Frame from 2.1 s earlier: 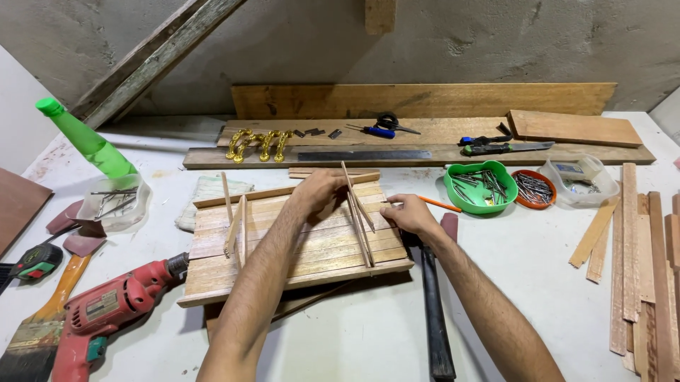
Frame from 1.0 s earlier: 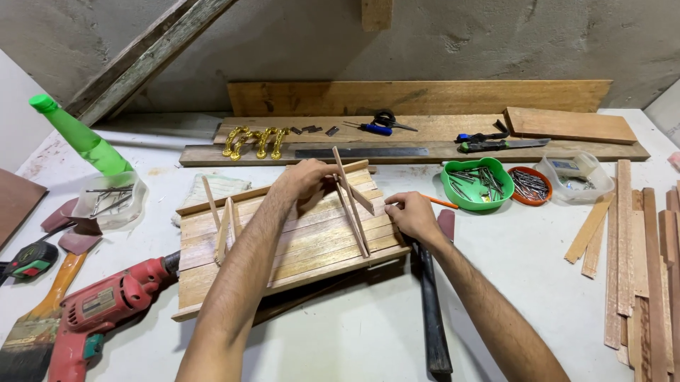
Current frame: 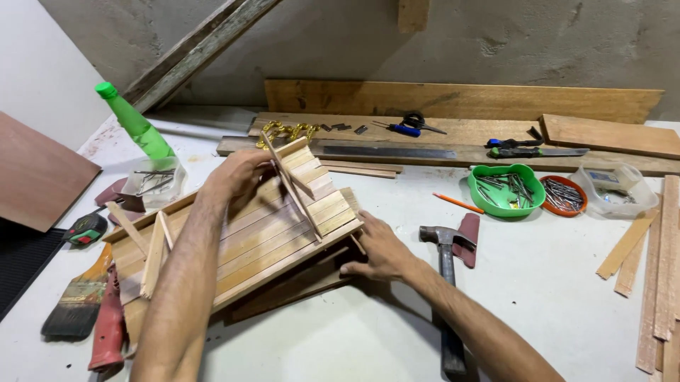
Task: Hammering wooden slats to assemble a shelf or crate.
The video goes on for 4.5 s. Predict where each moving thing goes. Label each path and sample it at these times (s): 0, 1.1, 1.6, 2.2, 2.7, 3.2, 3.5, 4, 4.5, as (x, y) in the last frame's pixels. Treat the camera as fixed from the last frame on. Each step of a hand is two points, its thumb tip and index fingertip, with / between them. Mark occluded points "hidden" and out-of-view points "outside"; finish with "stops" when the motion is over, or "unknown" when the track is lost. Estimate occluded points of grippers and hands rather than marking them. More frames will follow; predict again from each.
wooden slat panel with crossed legs: (242, 246) (264, 264) (334, 251) (367, 251) (366, 256) (365, 256) (361, 256) (358, 252) (363, 250)
claw hammer with black handle: (448, 289) (448, 289) (491, 292) (520, 281) (512, 278) (505, 283) (523, 278) (544, 286) (543, 281)
dark brown wooden board: (297, 276) (392, 263) hidden hidden hidden hidden hidden hidden hidden
left hand: (268, 171)/(286, 166) (306, 202)/(327, 194) (387, 207)/(411, 205) (423, 208)/(451, 212) (423, 207)/(437, 208) (418, 209)/(435, 210) (416, 212)/(430, 209) (421, 210)/(429, 209) (412, 212)/(433, 205)
right hand: (344, 272)/(350, 223) (372, 226)/(382, 202) (465, 255)/(486, 249) (491, 245)/(506, 234) (485, 244)/(499, 235) (471, 249)/(485, 237) (494, 240)/(511, 228) (524, 247)/(543, 246) (466, 250)/(471, 232)

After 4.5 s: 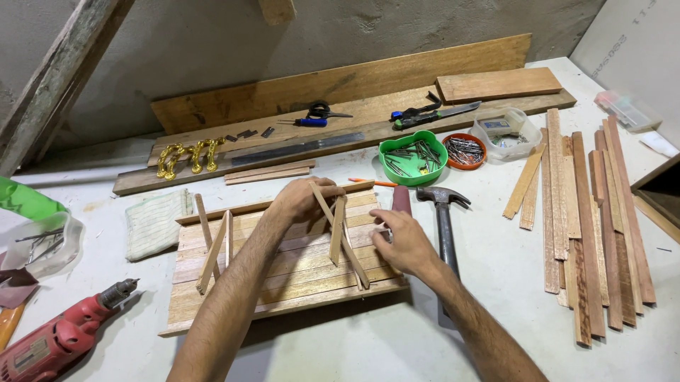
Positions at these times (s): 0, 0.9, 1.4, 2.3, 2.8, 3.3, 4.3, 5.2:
left hand: (326, 207)/(344, 194) (343, 271)/(346, 257) (350, 268)/(364, 263) (350, 267)/(360, 261) (353, 266)/(366, 262) (343, 267)/(366, 260) (340, 271)/(365, 264) (329, 191)/(337, 191)
right hand: (375, 232)/(378, 213) (357, 274)/(354, 264) (369, 277)/(369, 262) (372, 280)/(369, 275) (381, 273)/(363, 259) (370, 278)/(370, 278) (343, 194)/(342, 201) (349, 192)/(348, 198)

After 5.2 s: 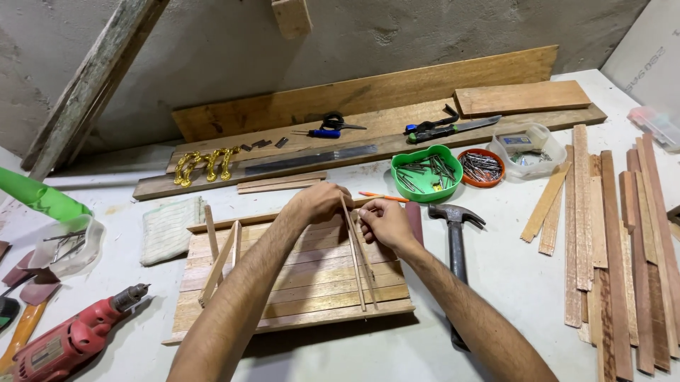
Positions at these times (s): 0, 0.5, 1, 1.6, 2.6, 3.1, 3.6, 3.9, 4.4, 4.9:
claw hammer with black handle: (458, 265) (458, 265) (458, 265) (458, 265) (453, 264) (404, 251) (396, 258) (394, 257) (389, 261) (383, 262)
left hand: (339, 207)/(347, 208) (338, 206)/(352, 208) (351, 208)/(340, 212) (353, 216)/(346, 208) (348, 213)/(344, 210) (350, 212)/(343, 210) (348, 214)/(342, 210) stops
right hand: (359, 211)/(358, 216) (356, 212)/(355, 208) (358, 213)/(353, 207) (358, 210)/(365, 203) (435, 230)/(449, 240) (393, 228)/(395, 211) (386, 235)/(386, 220) (384, 235)/(386, 218) (380, 238)/(382, 222) (374, 237)/(380, 219)

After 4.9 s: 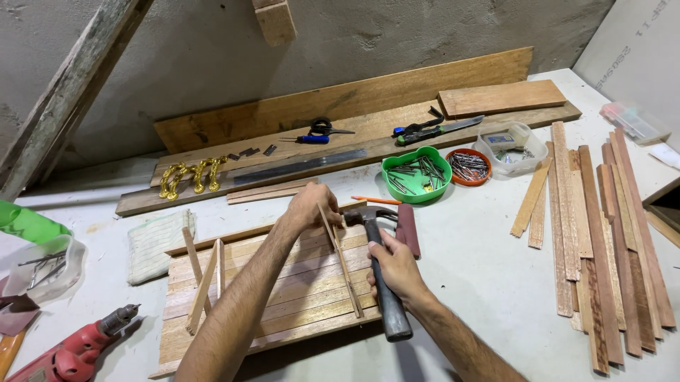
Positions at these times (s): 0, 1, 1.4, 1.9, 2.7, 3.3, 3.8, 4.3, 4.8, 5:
claw hammer with black handle: (381, 268) (383, 267) (382, 264) (379, 268) (379, 267) (377, 271) (414, 256) (419, 263) (419, 256) (419, 256)
left hand: (338, 220)/(333, 215) (335, 220)/(329, 214) (332, 218)/(327, 214) (333, 220)/(326, 215) (324, 222)/(333, 214) (311, 222)/(335, 222) (324, 222)/(329, 220) (324, 222)/(332, 222) (323, 222)/(332, 220) (316, 224)/(333, 221)
right hand: (372, 244)/(376, 225) (371, 244)/(374, 226) (371, 241)/(370, 227) (367, 244)/(373, 225) (369, 245)/(365, 229) (366, 248)/(365, 228) (397, 244)/(406, 219) (406, 252)/(421, 234) (355, 306)/(357, 298) (354, 308)/(358, 302)

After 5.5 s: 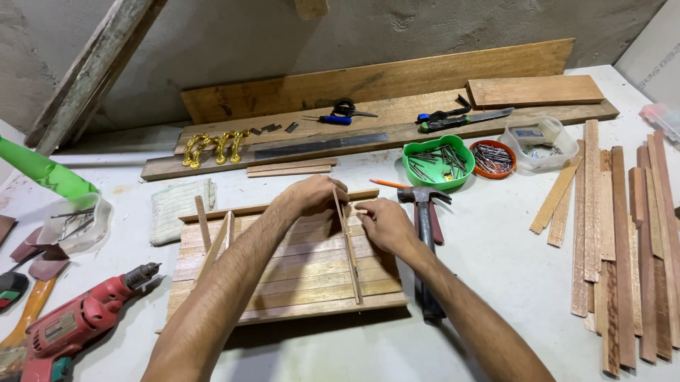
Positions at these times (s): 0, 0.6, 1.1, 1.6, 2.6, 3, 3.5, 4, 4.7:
wooden slat panel with crossed legs: (285, 263) (285, 265) (287, 264) (291, 265) (294, 270) (289, 265) (300, 259) stops
claw hammer with black handle: (426, 246) (426, 246) (426, 246) (426, 246) (426, 246) (431, 243) (447, 230) (418, 233) (399, 238)
right hand: (360, 218)/(359, 210) (349, 213)/(352, 209) (353, 206)/(356, 205) (352, 204)/(357, 207) (353, 205)/(359, 203) (407, 203)/(420, 201) (428, 208)/(439, 206) (405, 197)/(403, 193) (392, 201)/(390, 194)

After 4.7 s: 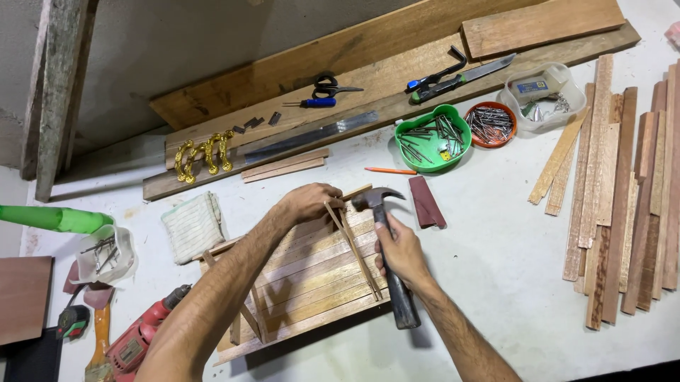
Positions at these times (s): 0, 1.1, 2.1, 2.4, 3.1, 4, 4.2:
wooden slat panel with crossed legs: (306, 272) (301, 272) (298, 276) (292, 286) (275, 289) (270, 283) (266, 288)
claw hammer with black handle: (391, 254) (383, 256) (418, 257) (428, 260) (419, 269) (391, 251) (362, 245)
left hand: (332, 204)/(344, 207) (330, 205)/(338, 207) (313, 212)/(319, 202) (318, 290)/(299, 286) (368, 323)/(355, 290) (362, 327)/(348, 286) (356, 331)/(356, 286)
right hand: (378, 225)/(378, 209) (372, 224)/(372, 208) (391, 245)/(406, 228) (398, 252)/(414, 239) (386, 271)/(406, 244) (362, 240)/(374, 231) (336, 227)/(340, 225)

